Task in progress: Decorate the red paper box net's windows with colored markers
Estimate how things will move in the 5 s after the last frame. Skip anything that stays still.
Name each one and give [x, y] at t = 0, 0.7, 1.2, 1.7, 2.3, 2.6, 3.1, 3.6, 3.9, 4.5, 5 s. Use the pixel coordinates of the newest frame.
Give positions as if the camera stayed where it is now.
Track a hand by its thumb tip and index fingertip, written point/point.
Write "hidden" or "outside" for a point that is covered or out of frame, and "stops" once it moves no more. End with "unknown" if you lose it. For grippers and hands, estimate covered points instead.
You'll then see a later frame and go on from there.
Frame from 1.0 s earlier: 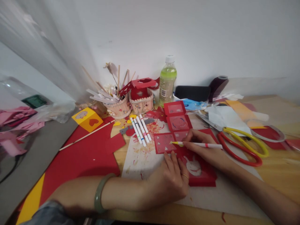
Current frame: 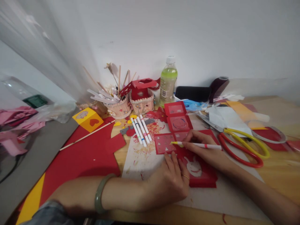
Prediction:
white marker with yellow tip: [197, 145] [198, 145] [207, 139] [199, 136] [180, 138] [178, 140] stops
right hand: [182, 142]/[188, 146] [184, 141]/[189, 146] [192, 134]/[198, 140] [184, 133]/[189, 137] [169, 135]/[176, 139] [168, 136]/[174, 140] stops

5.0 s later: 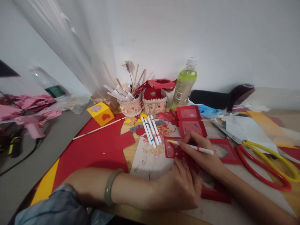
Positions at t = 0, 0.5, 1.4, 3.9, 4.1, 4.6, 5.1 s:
white marker with yellow tip: [190, 146] [192, 146] [191, 148] outside outside outside outside
right hand: [180, 142]/[187, 147] [181, 142]/[188, 147] [180, 142]/[187, 147] [273, 113]/[287, 117] [275, 115]/[291, 119] [280, 113]/[296, 120] [292, 111]/outside

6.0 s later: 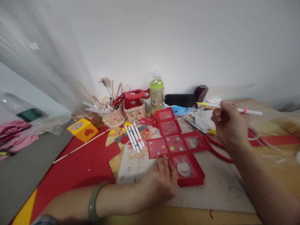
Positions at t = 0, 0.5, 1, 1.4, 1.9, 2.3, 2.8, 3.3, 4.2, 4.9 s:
white marker with yellow tip: [228, 108] [224, 109] [194, 123] [187, 142] [179, 151] [178, 153] stops
right hand: [217, 104]/[226, 110] [212, 105]/[221, 112] [179, 123]/[185, 127] [173, 139]/[178, 142] [165, 149]/[173, 154] stops

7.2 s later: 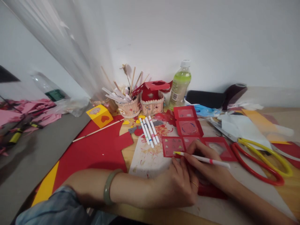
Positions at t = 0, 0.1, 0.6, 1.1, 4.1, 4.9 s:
white marker with yellow tip: [202, 159] [202, 159] [203, 159] [202, 159] [296, 129] outside
red paper box net: [194, 148] [194, 148] [194, 148] [194, 148] [206, 123] [215, 118]
left hand: [189, 177]/[190, 165] [189, 177]/[190, 165] [189, 177]/[190, 165] [189, 177]/[191, 165] [180, 115]/[176, 121] [189, 102]/[187, 106]
right hand: [185, 154]/[191, 159] [185, 154]/[191, 159] [185, 152]/[191, 159] [184, 153]/[190, 159] [261, 119]/[254, 120] unknown

